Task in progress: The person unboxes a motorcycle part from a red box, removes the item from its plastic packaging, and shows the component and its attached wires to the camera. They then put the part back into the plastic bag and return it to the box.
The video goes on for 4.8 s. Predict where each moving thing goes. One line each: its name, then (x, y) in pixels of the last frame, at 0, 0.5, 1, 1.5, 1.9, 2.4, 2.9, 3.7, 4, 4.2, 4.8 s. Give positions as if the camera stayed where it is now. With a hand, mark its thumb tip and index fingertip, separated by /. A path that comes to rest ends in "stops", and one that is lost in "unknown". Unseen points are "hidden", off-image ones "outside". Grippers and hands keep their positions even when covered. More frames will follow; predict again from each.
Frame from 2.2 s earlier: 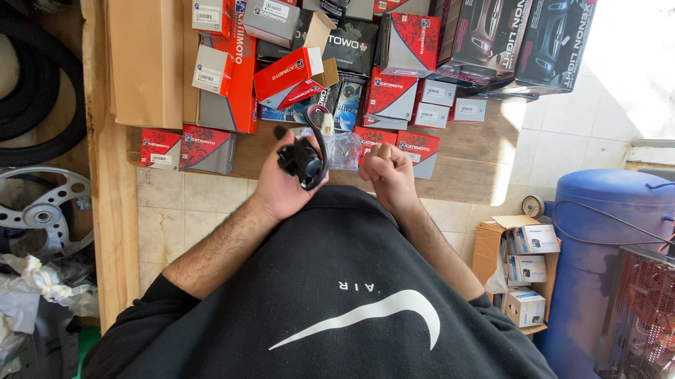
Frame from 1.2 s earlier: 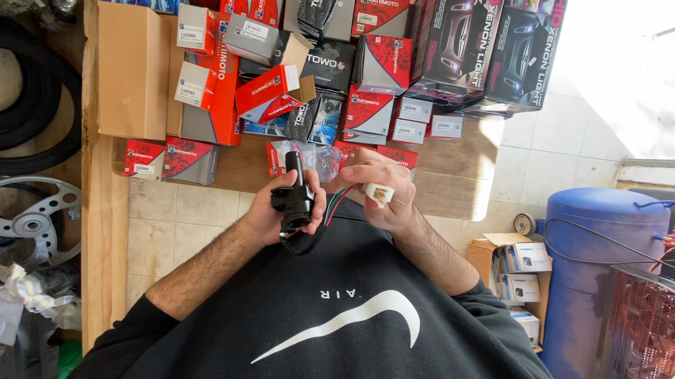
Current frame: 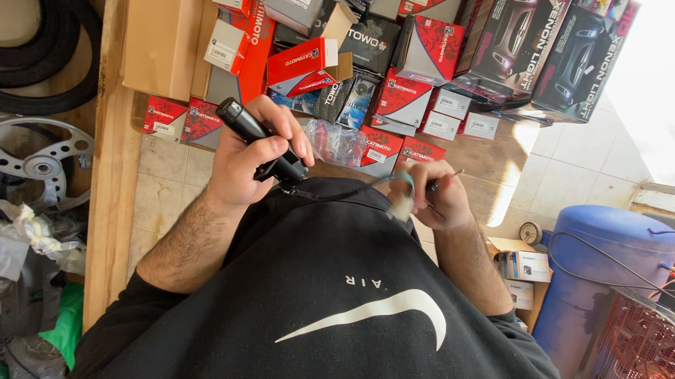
black ignition switch with wires: (264, 145) (337, 167) (339, 169) (314, 150) (316, 154) (315, 152) (324, 156) (319, 164) stops
black-headed keys: (435, 185) (404, 171) (385, 182) (392, 181) (393, 191) (365, 176) (378, 168) (394, 184) (380, 187) (374, 187) (367, 187)
left hand: (290, 141)/(288, 139) (351, 174)/(355, 152) (361, 189)/(348, 134) (327, 161)/(317, 126) (322, 148)/(311, 124) (318, 149)/(307, 110) (318, 155)/(316, 133) (320, 180)/(314, 139) (318, 185)/(314, 146) (316, 185)/(316, 146) (312, 173)/(312, 146)
right hand: (455, 181)/(420, 209) (393, 181)/(384, 182) (346, 183)/(370, 160) (367, 181)/(368, 167) (367, 173)/(368, 176) (365, 173)/(368, 186) (378, 153)/(381, 161) (379, 173)/(385, 188) (369, 183)/(380, 187) (368, 188)/(374, 184) (363, 190)/(372, 183)

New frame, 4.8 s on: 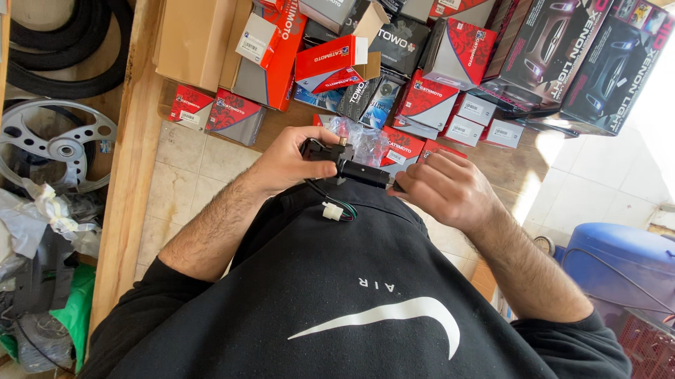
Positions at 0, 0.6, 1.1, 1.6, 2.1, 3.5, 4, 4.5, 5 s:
black ignition switch with wires: (343, 164) (339, 160) (312, 145) (315, 150) (320, 159) (350, 159) (350, 156) (348, 157) (327, 141)
black-headed keys: (395, 186) (400, 178) (426, 156) (399, 201) (387, 185) (404, 174) (403, 169) (406, 170) (445, 162)
left hand: (340, 170)/(340, 142) (338, 176)/(336, 135) (306, 158)/(300, 118) (309, 162)/(306, 127) (316, 173)/(317, 135) (346, 169)/(348, 139) (347, 167)/(347, 136) (346, 177)/(343, 134) (323, 157)/(321, 118)
right hand: (392, 188)/(401, 182) (391, 178)/(396, 173) (421, 170)/(430, 135) (390, 206)/(373, 194) (383, 190)/(400, 191) (394, 180)/(408, 173) (401, 162)/(406, 162) (398, 178)/(401, 165) (441, 163)/(441, 160)

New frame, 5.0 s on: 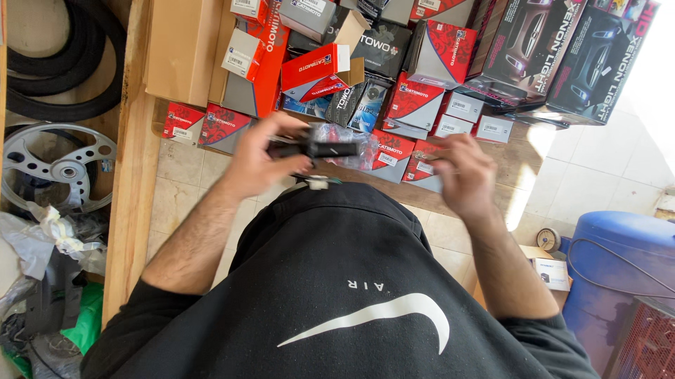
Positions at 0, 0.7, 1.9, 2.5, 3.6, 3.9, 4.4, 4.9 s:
black ignition switch with wires: (313, 148) (375, 168) (409, 202) (369, 191) (369, 190) (367, 194) (364, 191) (369, 177)
clear plastic bag: (348, 146) (348, 146) (352, 172) (345, 161) (354, 167) (363, 172) (368, 178) (373, 170)
left hand: (311, 164)/(306, 126) (367, 185)/(353, 153) (322, 146)/(321, 147) (326, 156)/(303, 127) (351, 182)/(343, 186) (349, 187)/(342, 192) (351, 187)/(342, 191) (350, 167)/(342, 173)
right hand: (428, 162)/(429, 159) (386, 175)/(373, 171) (406, 214)/(385, 175) (375, 180)/(376, 170) (386, 167)/(383, 195) (383, 185)/(393, 198) (379, 199)/(391, 206) (391, 184)/(400, 186)

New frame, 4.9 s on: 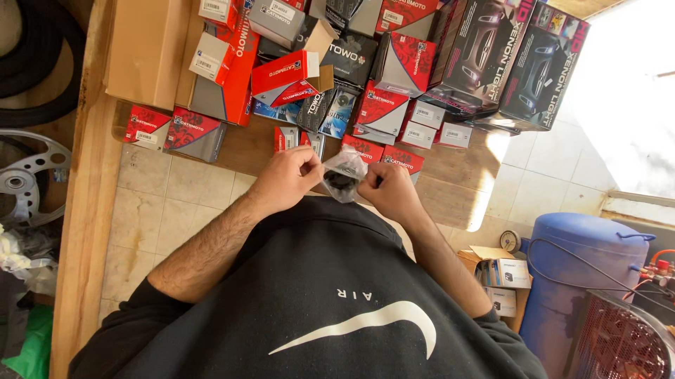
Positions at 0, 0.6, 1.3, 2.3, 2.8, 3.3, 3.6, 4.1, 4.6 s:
black ignition switch with wires: (341, 180) (331, 170) (328, 164) (325, 150) (354, 155) (357, 154) (349, 121) (337, 115) (308, 124)
clear plastic bag: (344, 173) (329, 170) (329, 165) (333, 147) (360, 151) (361, 151) (358, 118) (344, 110) (314, 115)
red and grey Catimoto box: (287, 79) (287, 79) (287, 79) (287, 79) (287, 79) (301, 77) (299, 131) (297, 153) (288, 159)
left hand: (322, 170)/(314, 176) (315, 132)/(350, 155) (317, 133)/(342, 145) (311, 134)/(327, 120) (353, 163)/(355, 149) (308, 97)/(288, 41) (302, 151)/(288, 97) (291, 173)/(307, 121) (290, 169)/(284, 122)
right hand: (362, 187)/(370, 189) (351, 190)/(341, 189) (336, 169)/(337, 162) (337, 175)/(353, 156) (344, 144)/(342, 126) (377, 126)/(375, 128) (384, 96)/(376, 90) (370, 87)/(369, 76) (296, 112)/(306, 100)

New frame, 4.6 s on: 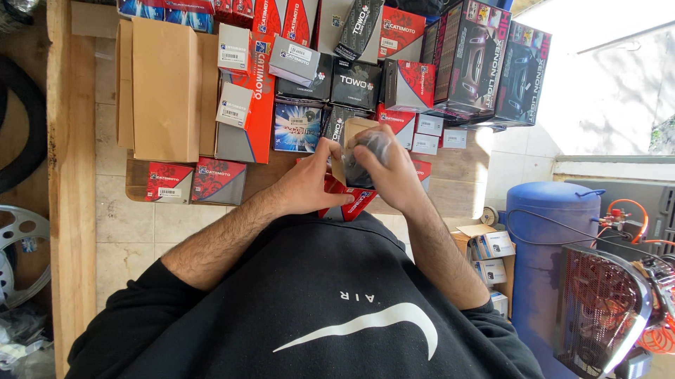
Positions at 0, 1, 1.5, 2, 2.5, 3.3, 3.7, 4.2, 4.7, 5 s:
black ignition switch with wires: (365, 158) (346, 165) hidden hidden hidden hidden hidden hidden hidden hidden
clear plastic bag: (369, 149) (346, 163) hidden hidden hidden hidden hidden hidden hidden hidden
red and grey Catimoto box: (346, 192) (337, 185) (349, 206) (376, 207) (394, 216) (340, 205) (253, 261) (43, 347) outside outside
left hand: (352, 201)/(338, 159) (337, 189)/(312, 143) (347, 185)/(349, 171) (374, 180)/(369, 160) (386, 198)/(393, 188) (356, 244)/(279, 213) (243, 318)/(173, 263) outside outside outside
right hand: (354, 149)/(357, 136) (357, 177)/(385, 134) (384, 162)/(390, 156) (394, 167)/(392, 161) (404, 199)/(402, 190) (369, 201)/(354, 150) (300, 275)/(301, 195) (18, 346)/(15, 267) outside outside

